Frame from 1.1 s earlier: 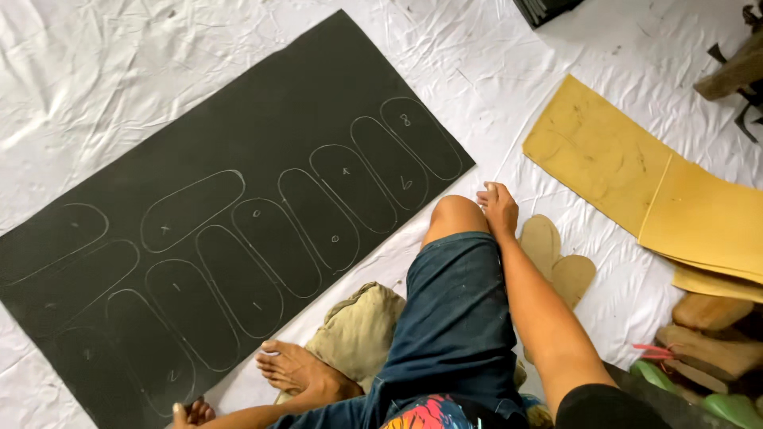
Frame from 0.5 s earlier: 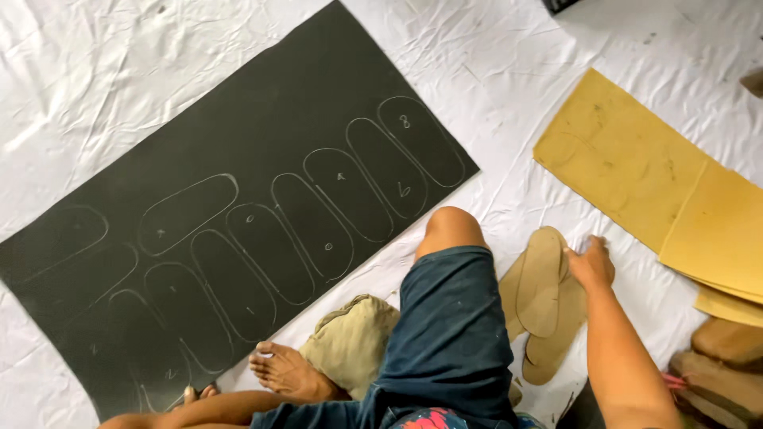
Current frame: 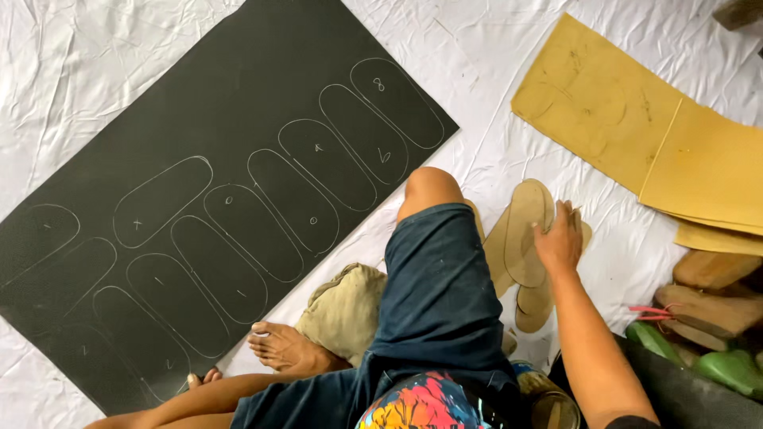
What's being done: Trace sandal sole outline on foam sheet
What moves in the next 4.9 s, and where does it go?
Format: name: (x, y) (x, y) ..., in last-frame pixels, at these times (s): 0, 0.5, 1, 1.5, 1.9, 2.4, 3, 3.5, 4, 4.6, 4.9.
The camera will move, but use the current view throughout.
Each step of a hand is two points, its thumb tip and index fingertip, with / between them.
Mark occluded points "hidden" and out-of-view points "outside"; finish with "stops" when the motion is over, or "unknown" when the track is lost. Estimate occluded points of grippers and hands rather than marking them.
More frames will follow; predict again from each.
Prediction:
right hand: (532, 228)/(556, 208) (476, 230)/(503, 209) (467, 241)/(497, 216) (404, 180)/(404, 168) (352, 202)/(355, 191) (349, 199)/(354, 189) (343, 205)/(351, 198) (325, 223)/(350, 219) (333, 206)/(341, 200) (337, 224)/(343, 214) (334, 228)/(344, 222)

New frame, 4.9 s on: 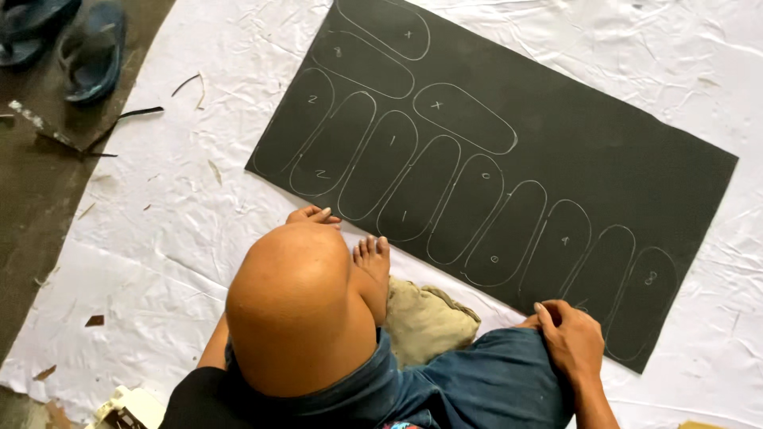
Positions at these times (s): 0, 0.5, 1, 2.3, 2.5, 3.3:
right hand: (539, 307)/(539, 310) (538, 306)/(538, 309) (538, 305)/(538, 310) (537, 305)/(538, 309) (538, 305)/(538, 310) (553, 283)/(551, 287)

